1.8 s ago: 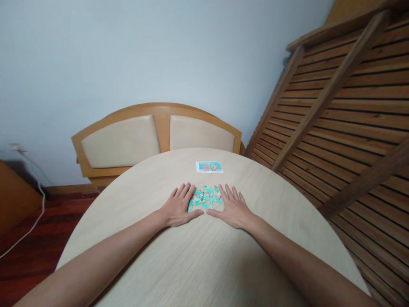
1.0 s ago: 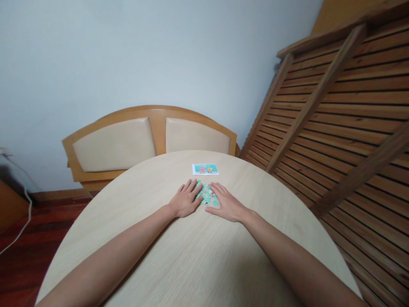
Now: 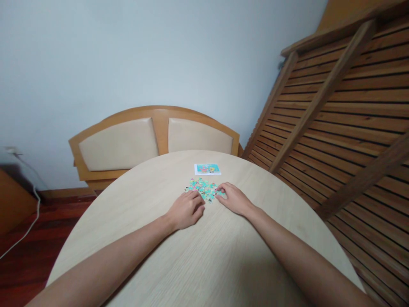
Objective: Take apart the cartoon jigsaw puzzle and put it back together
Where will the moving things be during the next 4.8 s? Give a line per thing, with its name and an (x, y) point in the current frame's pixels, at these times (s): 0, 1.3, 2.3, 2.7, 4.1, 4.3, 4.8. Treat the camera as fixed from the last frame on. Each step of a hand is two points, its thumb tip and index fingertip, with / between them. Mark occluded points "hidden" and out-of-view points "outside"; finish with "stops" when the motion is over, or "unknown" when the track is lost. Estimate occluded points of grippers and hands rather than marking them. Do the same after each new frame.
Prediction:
left hand: (202, 207)/(204, 206) (199, 204)/(203, 202) (197, 203)/(200, 193) (196, 201)/(199, 192) (203, 219)/(209, 219) (200, 203)/(203, 203) (199, 205)/(204, 193)
right hand: (217, 196)/(217, 192) (215, 201)/(214, 189) (219, 197)/(216, 194) (224, 196)/(219, 195) (212, 214)/(205, 194) (210, 215)/(203, 201) (208, 212)/(204, 200)

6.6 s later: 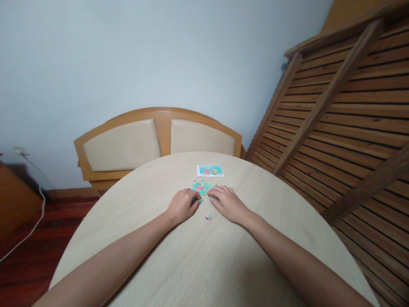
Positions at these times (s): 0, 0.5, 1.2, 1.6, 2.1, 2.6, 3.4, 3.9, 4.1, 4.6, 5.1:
left hand: (199, 202)/(200, 201) (196, 199)/(198, 199) (194, 199)/(198, 198) (197, 200)/(198, 198) (209, 220)/(204, 197) (211, 225)/(208, 201) (211, 224)/(207, 201) (211, 224)/(208, 202) (211, 224)/(207, 202) (212, 224)/(211, 203) (214, 226)/(215, 217)
right hand: (210, 199)/(206, 196) (205, 193)/(200, 190) (207, 193)/(203, 190) (206, 192)/(200, 185) (217, 212)/(210, 211) (214, 216)/(212, 217) (213, 219)/(212, 220) (215, 222)/(214, 223) (215, 223)/(214, 223) (216, 220)/(211, 220) (218, 205)/(215, 196)

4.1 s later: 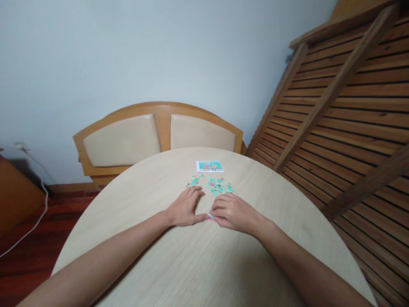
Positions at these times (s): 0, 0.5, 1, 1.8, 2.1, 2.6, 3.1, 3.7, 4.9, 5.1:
pink and teal puzzle piece: (211, 217) (210, 215) (210, 214) (209, 215) (209, 216) (209, 211) (207, 206) (208, 210) stops
pink puzzle piece: hidden hidden hidden hidden hidden (216, 202) (207, 210) (211, 210) (208, 222) (208, 222)
left hand: (210, 218)/(206, 196) (210, 219)/(210, 198) (212, 220)/(213, 212) (209, 218)/(215, 214) (208, 218)/(212, 219) (207, 211)/(212, 210) (211, 204)/(207, 209) (211, 208)/(209, 211) (202, 210)/(210, 212) (202, 209)/(210, 211)
right hand: (213, 217)/(212, 218) (214, 214)/(209, 215) (216, 199)/(214, 191) (207, 181)/(204, 180) (209, 179)/(207, 181) (216, 198)/(211, 197) (207, 209)/(204, 204) (212, 207)/(211, 210) (211, 216)/(214, 215) (209, 228)/(209, 221)

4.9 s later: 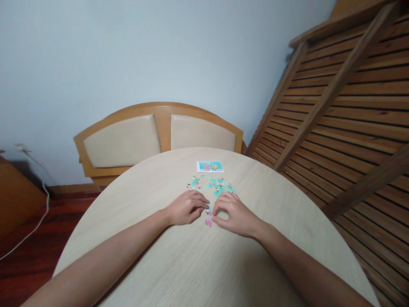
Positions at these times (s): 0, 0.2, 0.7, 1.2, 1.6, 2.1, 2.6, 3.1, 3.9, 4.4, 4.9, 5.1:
pink, white and teal puzzle piece: hidden hidden hidden (193, 193) (196, 195) (207, 203) (208, 204) (209, 205) stops
left hand: (202, 210)/(211, 212) (202, 209)/(211, 211) (191, 191)/(194, 188) (193, 194)/(196, 194) (194, 199)/(198, 190) (206, 213)/(211, 203) (205, 207)/(208, 201) (206, 209)/(209, 208) (209, 214)/(209, 208) (208, 213)/(211, 208) (207, 213)/(212, 212) (207, 213)/(212, 212)
right hand: (212, 216)/(215, 216) (209, 228)/(210, 221) (211, 224)/(206, 216) (211, 223)/(208, 216) (213, 217)/(207, 209) (214, 216)/(211, 207) (213, 216)/(206, 210) (213, 217)/(206, 213) (218, 199)/(216, 192) (216, 200)/(213, 188) (218, 208)/(213, 207) (217, 210)/(213, 206)

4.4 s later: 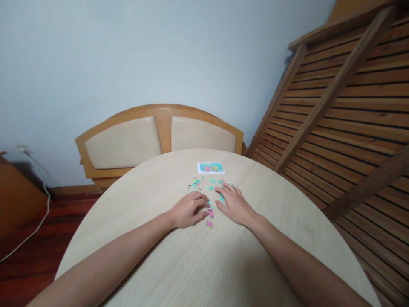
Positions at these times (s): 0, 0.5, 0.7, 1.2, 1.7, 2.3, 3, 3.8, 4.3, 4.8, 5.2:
left hand: (209, 214)/(212, 210) (208, 215)/(213, 214) (208, 215)/(213, 214) (209, 218)/(213, 217) (208, 220)/(213, 219) (209, 223)/(207, 219) (207, 221)/(205, 219) (209, 217)/(206, 215) (196, 196)/(194, 193) (203, 205)/(205, 192) (203, 207)/(204, 191)
right hand: (217, 201)/(213, 190) (219, 210)/(214, 209) (218, 212)/(214, 207) (219, 217)/(219, 215) (215, 216)/(215, 214) (216, 219)/(214, 215) (216, 221)/(208, 215) stops

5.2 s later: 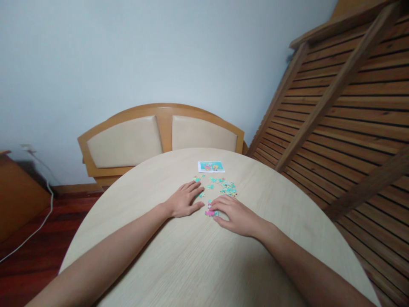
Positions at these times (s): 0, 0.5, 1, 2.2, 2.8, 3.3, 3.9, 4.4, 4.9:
left hand: (203, 205)/(204, 189) (203, 210)/(210, 197) (202, 204)/(205, 201) (207, 209)/(209, 201) (205, 209)/(209, 199) (207, 202)/(206, 195) (203, 202)/(204, 193) (204, 204)/(207, 199) (210, 204)/(205, 196)
right hand: (214, 218)/(208, 212) (215, 218)/(208, 212) (215, 216)/(213, 214) (213, 219)/(209, 216) (213, 219)/(208, 214) (216, 218)/(210, 214) (215, 211)/(218, 212) (210, 216)/(210, 211) (212, 206)/(212, 206)

